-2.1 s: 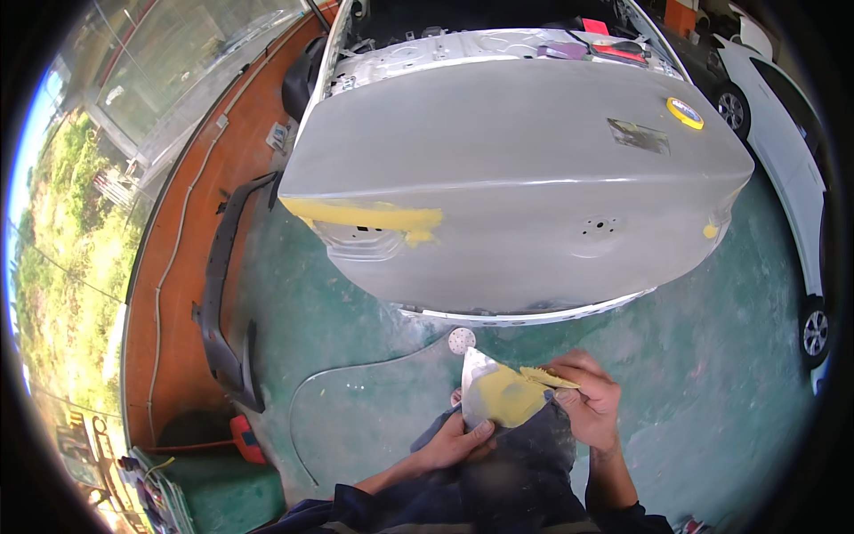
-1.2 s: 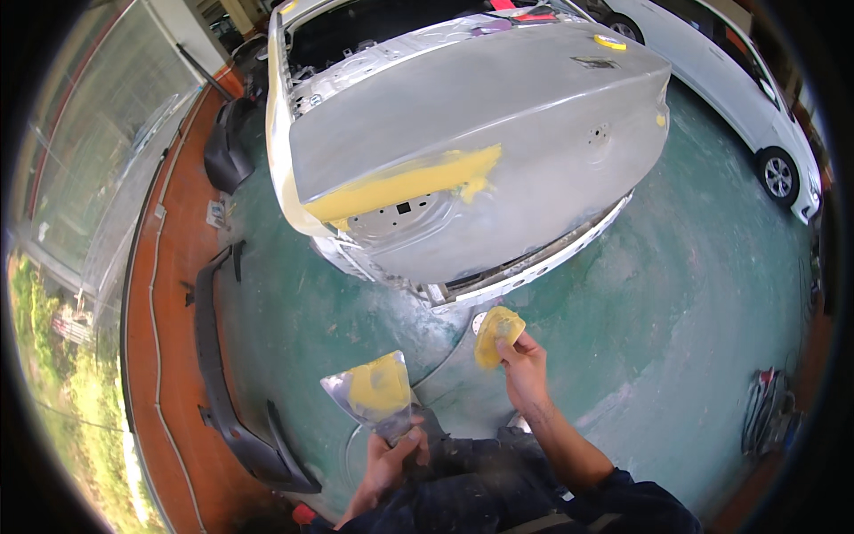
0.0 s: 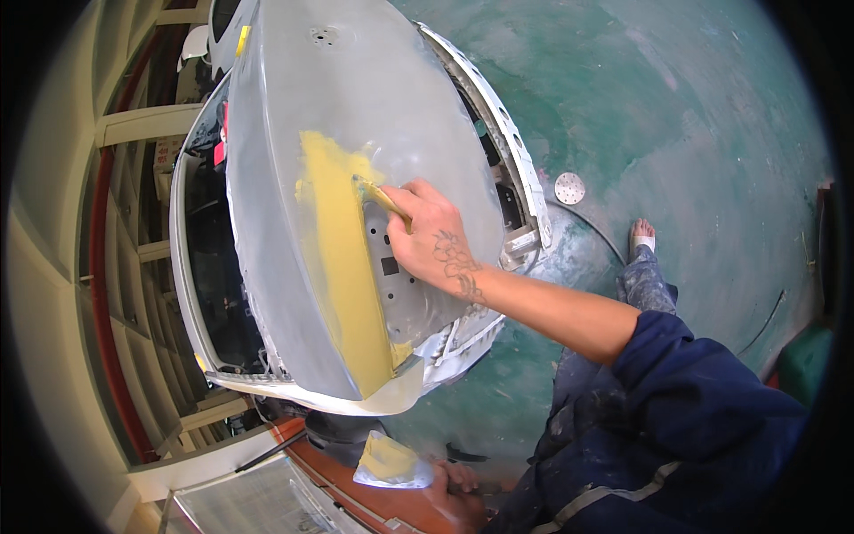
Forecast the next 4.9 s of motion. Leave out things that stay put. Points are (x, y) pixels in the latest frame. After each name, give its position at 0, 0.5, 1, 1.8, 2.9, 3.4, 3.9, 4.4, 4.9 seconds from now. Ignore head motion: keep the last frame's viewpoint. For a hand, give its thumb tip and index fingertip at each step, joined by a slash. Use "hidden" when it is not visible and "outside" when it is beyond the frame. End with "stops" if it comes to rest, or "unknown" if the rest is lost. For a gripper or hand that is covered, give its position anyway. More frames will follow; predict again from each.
yellow plastic filler spreader: (383, 199) (368, 185) (378, 239) (404, 331) (386, 326) (399, 396) (395, 229) (347, 188) (390, 383)
wide metal putty knife with filler: (392, 465) (370, 453) (368, 447) (374, 448) (372, 437) (373, 435) (373, 440) stops
left hand: (432, 478)/(443, 477) (409, 468)/(419, 484) (407, 466)/(414, 468) (413, 468)/(418, 465) (413, 453)/(413, 446) (412, 452)/(414, 442) (415, 456)/(420, 459) (418, 464)/(423, 463) (424, 456)/(422, 445)
right hand: (400, 215)/(387, 199) (389, 196)/(378, 193) (403, 253)/(393, 248) (439, 347)/(428, 336) (419, 353)/(413, 339) (431, 413)/(419, 397) (421, 246)/(402, 225) (375, 196)/(354, 183) (422, 385)/(392, 376)

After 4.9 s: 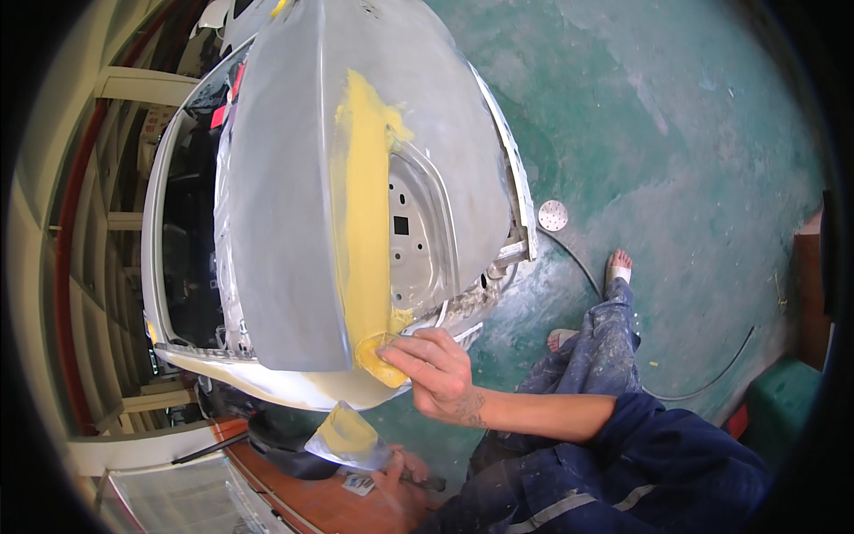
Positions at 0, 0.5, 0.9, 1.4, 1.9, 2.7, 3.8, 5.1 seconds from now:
yellow plastic filler spreader: (382, 359) (412, 145) (385, 75) (369, 100) (374, 225) (383, 390) (371, 73) (369, 396)
wide metal putty knife with filler: (347, 441) (352, 445) (346, 451) (336, 449) (332, 435) (329, 427) (324, 440) (318, 422)
left hand: (398, 459)/(395, 447) (402, 465)/(403, 467) (398, 489)/(400, 492) (387, 469)/(384, 465) (383, 451)/(377, 441) (379, 444)/(373, 430) (372, 460)/(371, 460) (367, 440)/(361, 425)
right hand: (416, 367)/(388, 348) (433, 166)/(419, 140) (403, 92)/(387, 75) (392, 111)/(375, 97) (405, 228)/(384, 215) (420, 387)/(384, 377) (390, 81)/(374, 74) (405, 399)/(373, 384)

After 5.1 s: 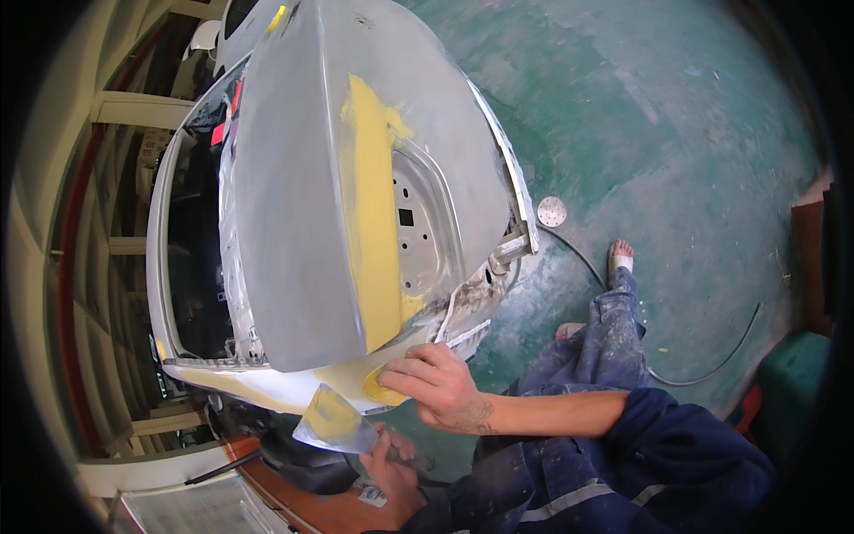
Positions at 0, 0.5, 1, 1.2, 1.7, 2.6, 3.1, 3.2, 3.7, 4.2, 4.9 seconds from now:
yellow plastic filler spreader: (384, 386) (393, 104) (371, 118) (374, 176) (392, 356) (367, 88) (378, 231) (380, 268) (393, 381) (373, 74) (382, 308)
wide metal putty knife with filler: (334, 423) (345, 442) (344, 431) (338, 425) (333, 430) (342, 445) (326, 436) (327, 437) (314, 443) (326, 463) (321, 434)
left hand: (384, 438)/(377, 425) (396, 456)/(394, 457) (393, 449)/(401, 460) (389, 440)/(384, 435) (382, 444)/(376, 431) (388, 458)/(401, 475) (372, 447)/(366, 437) (372, 448)/(366, 438) (360, 453)/(353, 442) (368, 473)/(381, 492) (361, 449)/(364, 451)
right hand: (421, 388)/(389, 373) (414, 115)/(394, 101) (395, 124)/(375, 109) (407, 183)/(384, 166) (421, 370)/(394, 347) (388, 101)/(366, 87) (412, 240)/(386, 218) (412, 276)/(385, 254) (425, 383)/(397, 368) (391, 85)/(374, 71) (416, 314)/(386, 294)

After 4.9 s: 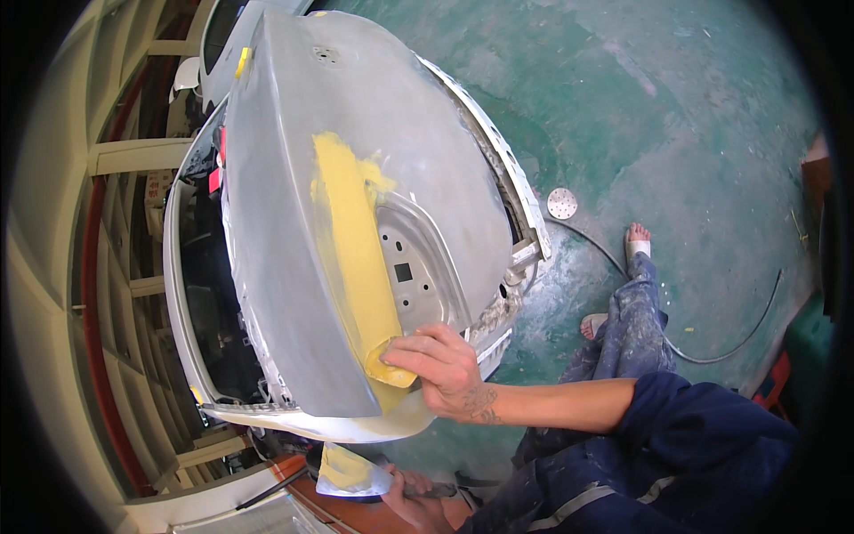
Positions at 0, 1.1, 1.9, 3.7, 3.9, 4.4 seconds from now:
yellow plastic filler spreader: (390, 366) (400, 196) (385, 215) (390, 304) (401, 344) (407, 245)
wide metal putty knife with filler: (352, 473) (411, 483) (446, 478) (450, 471) stops
left hand: (391, 482)/(393, 483) (467, 503)/(474, 518) (476, 507)/(485, 520) (496, 501)/(510, 510) stops
right hand: (423, 364)/(390, 354) (421, 215)/(406, 193) (410, 241)/(397, 212) (419, 322)/(402, 293) (432, 364)/(414, 335) (430, 267)/(414, 242)

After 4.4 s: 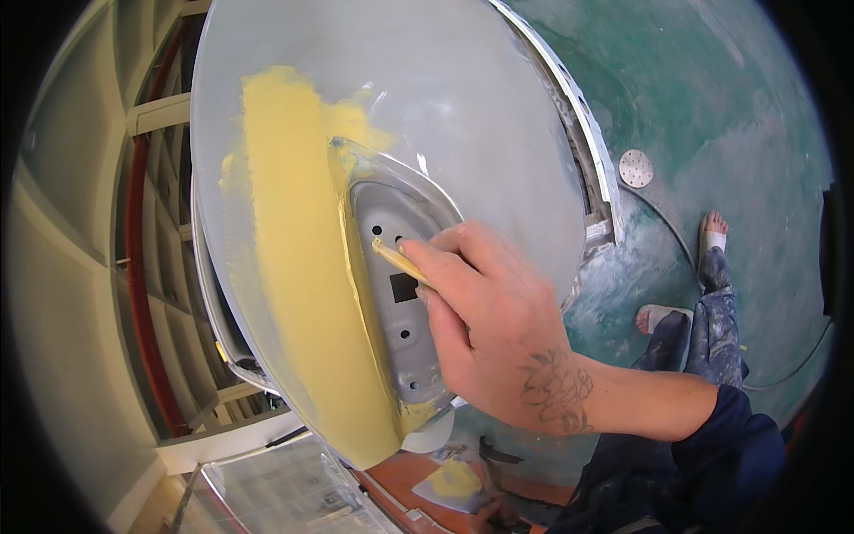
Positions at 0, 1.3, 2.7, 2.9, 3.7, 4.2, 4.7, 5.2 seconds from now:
yellow plastic filler spreader: (400, 263) (430, 410) (394, 427) (407, 465) (368, 171) (340, 112) (399, 271) (354, 172)
wide metal putty knife with filler: (454, 486) (456, 487) (446, 485) (439, 479) (442, 474) (443, 467) (448, 460) (449, 462)
left hand: (492, 530)/outside (494, 526)/outside (497, 504)/(500, 496) (493, 508)/(496, 501) (473, 517)/(476, 505) (477, 507)/(481, 494) (484, 496)/(488, 484) (486, 493)/(491, 481)
right hand: (440, 300)/(413, 259) (463, 432)/(441, 400) (432, 451)/(411, 423) (442, 481)/(419, 459) (403, 204)/(388, 168) (366, 150)/(360, 142) (426, 299)/(409, 260) (386, 212)/(369, 187)

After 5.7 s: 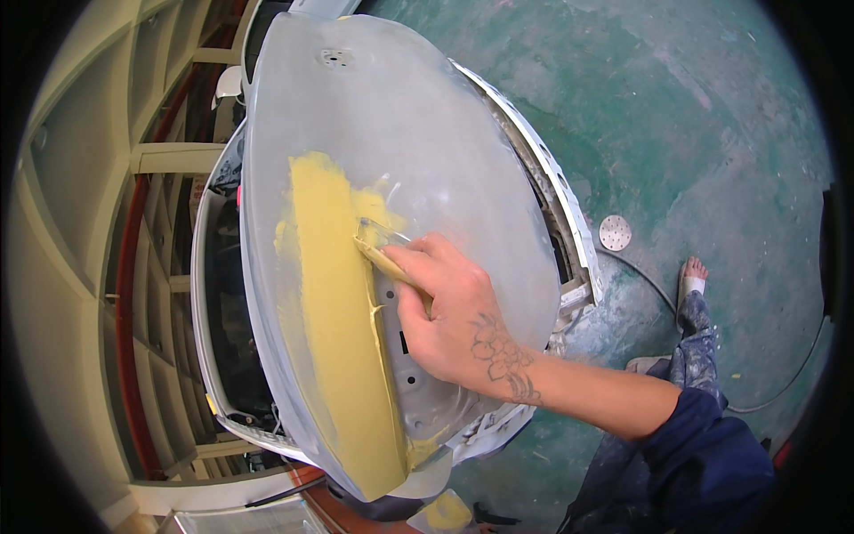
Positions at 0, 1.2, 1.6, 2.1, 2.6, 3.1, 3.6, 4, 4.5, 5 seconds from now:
yellow plastic filler spreader: (384, 263) (406, 241) (388, 282) (416, 331) (399, 253) (401, 268) (407, 439) (404, 309) (410, 481) (388, 219)
right hand: (413, 289)/(394, 261) (421, 263)/(406, 246) (422, 307)/(395, 273) (449, 353)/(421, 316) (418, 279)/(403, 236) (433, 298)/(410, 262) (450, 442)/(409, 427) (439, 328)/(412, 300) (437, 482)/(410, 471) (424, 241)/(392, 217)

